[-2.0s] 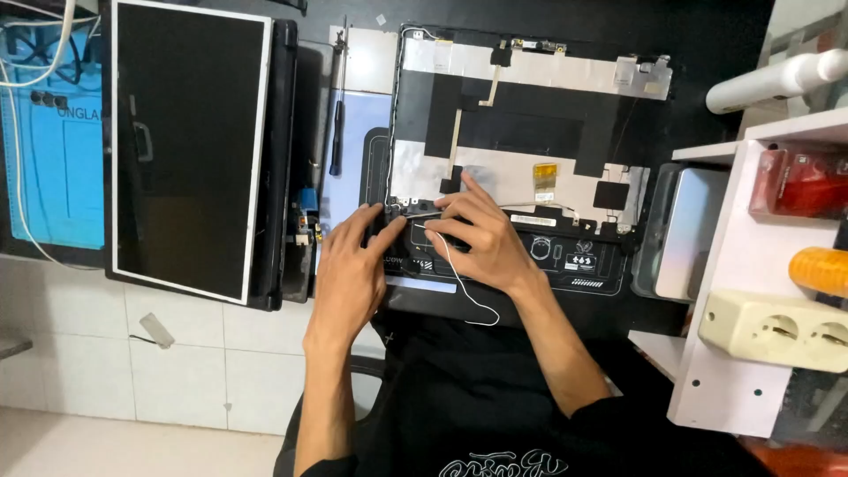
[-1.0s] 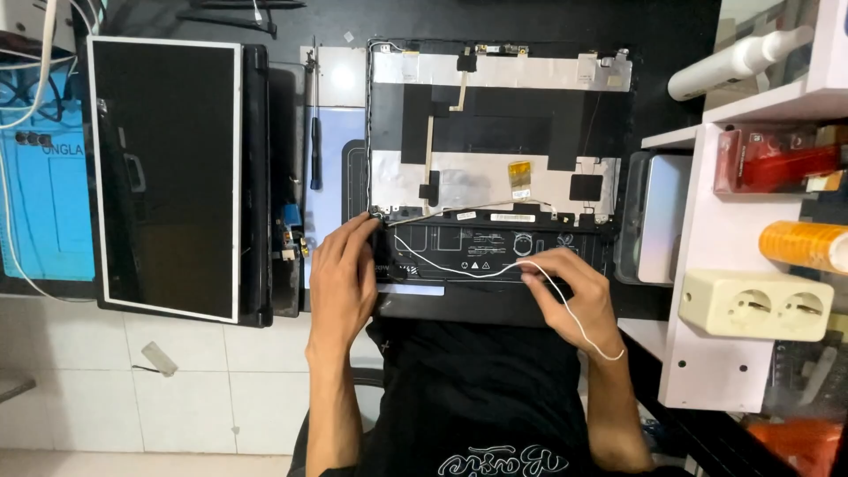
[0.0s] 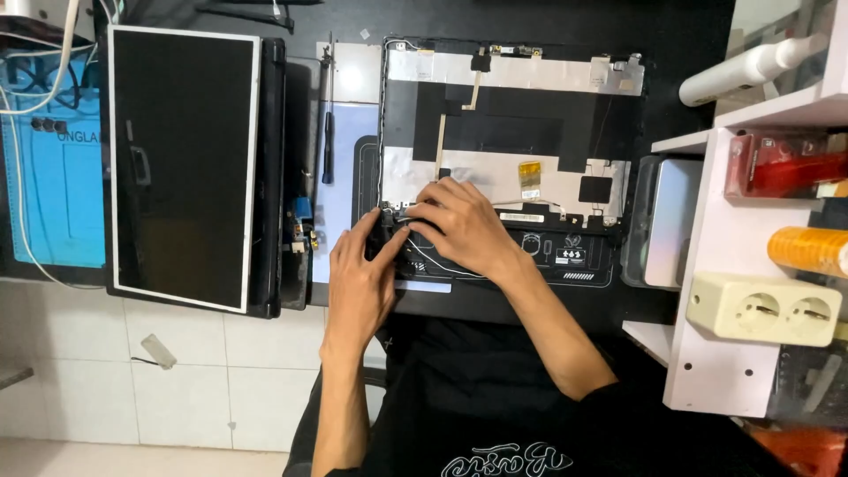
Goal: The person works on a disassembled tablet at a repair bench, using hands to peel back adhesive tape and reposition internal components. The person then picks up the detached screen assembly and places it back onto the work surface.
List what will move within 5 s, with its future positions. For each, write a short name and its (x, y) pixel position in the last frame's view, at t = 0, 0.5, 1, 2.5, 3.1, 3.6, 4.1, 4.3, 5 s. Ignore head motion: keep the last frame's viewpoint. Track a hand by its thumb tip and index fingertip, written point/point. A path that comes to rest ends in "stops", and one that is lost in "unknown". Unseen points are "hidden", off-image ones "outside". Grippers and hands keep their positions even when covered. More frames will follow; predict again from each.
grey display cable with yellow-taped connector: (501, 204) (494, 205) (508, 201) (516, 202) (516, 204) (533, 202) (522, 199) (529, 206) (551, 218)
left hand: (388, 263)/(404, 227) (387, 264)/(404, 230) (384, 263)/(405, 223) (381, 250)/(382, 221) (374, 245)/(388, 214) (405, 210)/(402, 189) (401, 188)/(400, 178) (402, 189)/(404, 176) (486, 214)/(488, 208)
right hand: (414, 226)/(412, 212) (421, 214)/(425, 208) (435, 190)/(439, 187) (442, 187)/(445, 182) (437, 191)/(437, 186) (435, 199)/(435, 190) (565, 209)/(562, 189) (583, 229)/(577, 215) (548, 231)/(551, 213)

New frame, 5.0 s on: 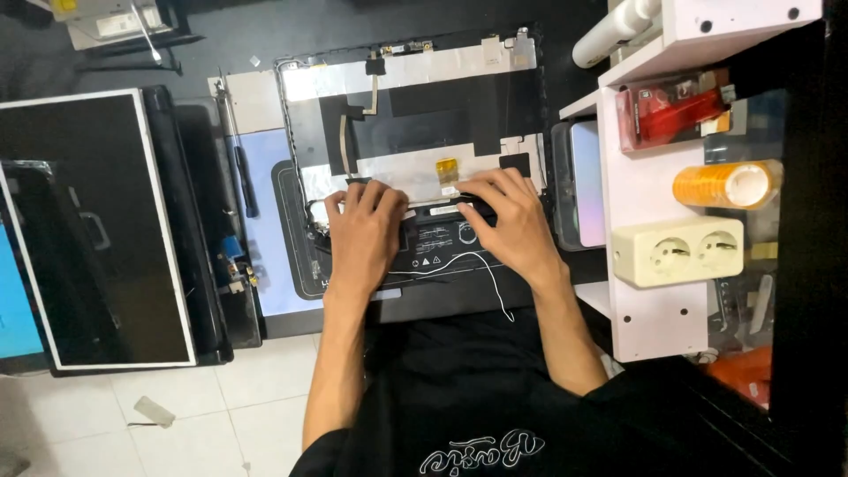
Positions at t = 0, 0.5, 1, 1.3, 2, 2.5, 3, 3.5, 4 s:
grey display cable with yellow-taped connector: (421, 204) (423, 207) (423, 205) (422, 206) (422, 210) (393, 213) (381, 214) stops
left hand: (401, 206)/(401, 200) (401, 217)/(406, 206) (404, 217)/(408, 211) (403, 218)/(410, 207) (388, 229)/(413, 210) (364, 223)/(373, 206) (366, 226)/(371, 215) (356, 228)/(370, 212) (346, 238)/(372, 216)
right hand: (463, 208)/(460, 189) (440, 209)/(439, 201) (442, 215)/(445, 206) (436, 219)/(434, 210) (440, 225)/(432, 213) (423, 224)/(426, 213) (396, 224)/(393, 211) (398, 219)/(393, 213) (402, 220)/(392, 216)

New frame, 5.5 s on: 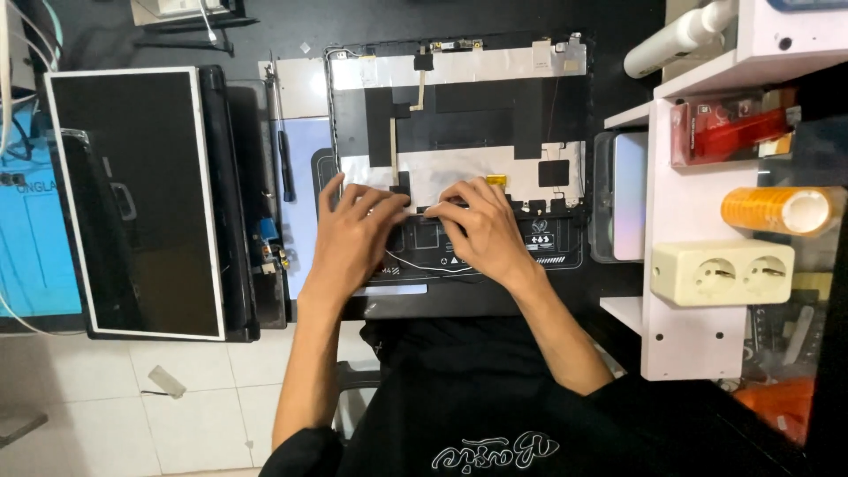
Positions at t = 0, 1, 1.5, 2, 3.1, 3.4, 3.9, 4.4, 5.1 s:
grey display cable with yellow-taped connector: (416, 212) (385, 209) (385, 208) (384, 210) (384, 210) (383, 210) (378, 209) (382, 212) (384, 214)
left hand: (397, 217)/(404, 199) (366, 219)/(370, 211) (367, 220)/(369, 212) (362, 228)/(372, 216) (354, 232)/(370, 215) (352, 230)/(371, 214) (341, 230)/(341, 214) (334, 239)/(338, 220) (340, 230)/(349, 214)
right hand: (446, 219)/(431, 213) (409, 224)/(399, 213) (411, 229)/(389, 214) (412, 230)/(387, 213) (406, 233)/(386, 216) (418, 233)/(387, 217) (419, 237)/(381, 215) (421, 237)/(373, 215) (425, 244)/(368, 215)

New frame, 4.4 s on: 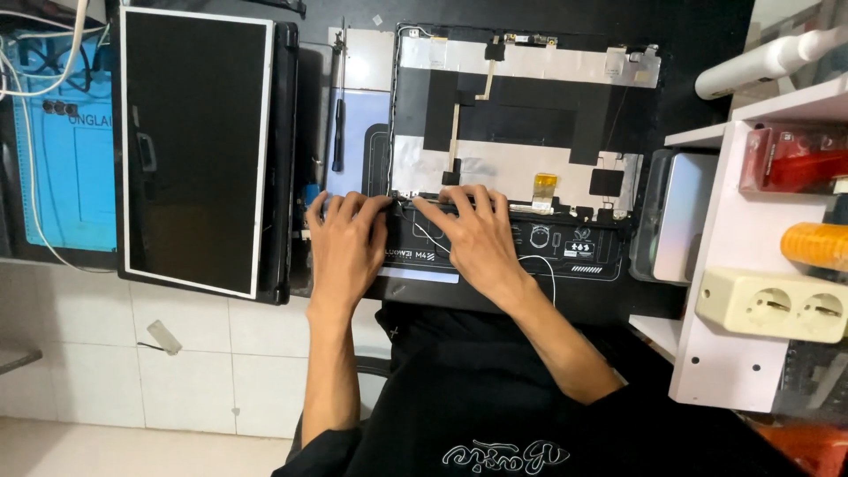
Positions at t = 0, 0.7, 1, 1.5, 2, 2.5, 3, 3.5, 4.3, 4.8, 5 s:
left hand: (379, 218)/(385, 199) (387, 209)/(398, 196) (377, 214)/(397, 197) (374, 218)/(395, 196) (372, 215)/(388, 198) (377, 214)/(396, 197) (389, 212)/(400, 201) (389, 208)/(391, 198) (394, 223)/(391, 211) (407, 232)/(401, 219) (409, 233)/(402, 217)
right hand: (461, 230)/(419, 200) (463, 238)/(413, 200) (462, 241)/(413, 201) (460, 240)/(413, 201) (462, 238)/(413, 201) (461, 236)/(413, 200) (460, 237)/(415, 202) (460, 238)/(415, 201) (452, 233)/(407, 202) (418, 229)/(412, 202) (417, 226)/(419, 212)

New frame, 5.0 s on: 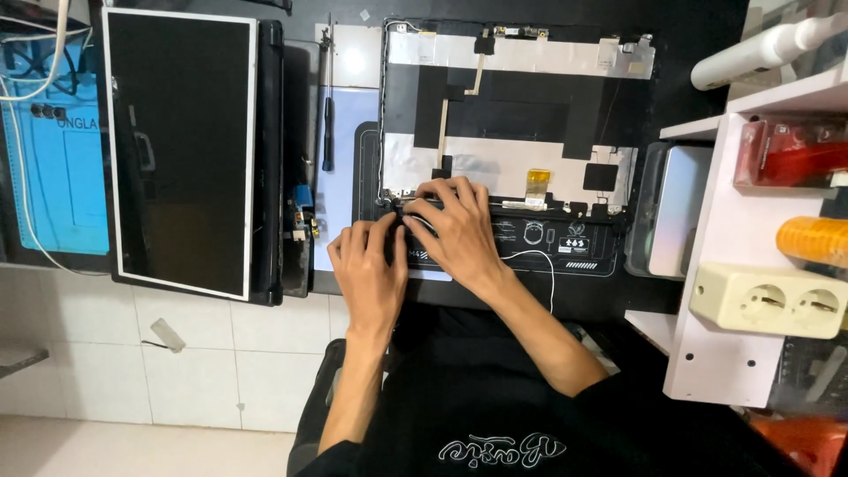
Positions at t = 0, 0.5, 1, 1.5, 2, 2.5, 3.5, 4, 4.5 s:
grey display cable with yellow-taped connector: (411, 200) (406, 200) (416, 197) (419, 197) (425, 196) (416, 197) (493, 202) (498, 203) (421, 197)
left hand: (399, 230)/(392, 214) (411, 236)/(394, 216) (417, 244)/(397, 221) (393, 231)/(387, 214) (388, 231)/(390, 211) (384, 231)/(391, 212) (385, 224)/(394, 203) (385, 226)/(394, 199) (375, 199)/(378, 181)
right hand: (408, 223)/(410, 208) (412, 218)/(415, 209) (426, 219)/(396, 201) (407, 222)/(396, 203) (405, 224)/(398, 203) (404, 225)/(405, 196) (404, 229)/(405, 201) (411, 228)/(409, 204) (439, 225)/(439, 204)

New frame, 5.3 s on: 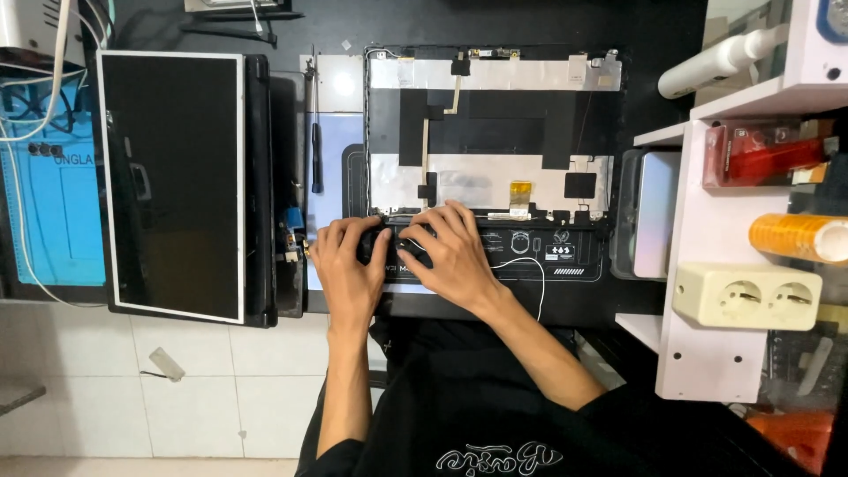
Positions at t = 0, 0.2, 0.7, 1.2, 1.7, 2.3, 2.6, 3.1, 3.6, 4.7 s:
grey display cable with yellow-taped connector: (400, 216) (396, 217) (398, 212) (402, 207) (403, 214) (400, 212) (399, 213) (402, 215) (510, 207) (510, 207)
left hand: (386, 232)/(376, 221) (384, 235)/(376, 224) (384, 235)/(377, 226) (387, 235)/(383, 222) (389, 234)/(377, 224) (388, 236)/(376, 227) (381, 238)/(378, 231) (384, 236)/(378, 219) (389, 228)/(385, 217) (378, 172)/(357, 148)
right hand: (401, 256)/(406, 236) (403, 254)/(407, 234) (402, 253)/(393, 219) (402, 251)/(393, 217) (402, 249)/(392, 218) (402, 249)/(392, 220) (402, 249)/(393, 219) (401, 250)/(392, 218) (410, 259)/(402, 223) (576, 181)/(609, 151)

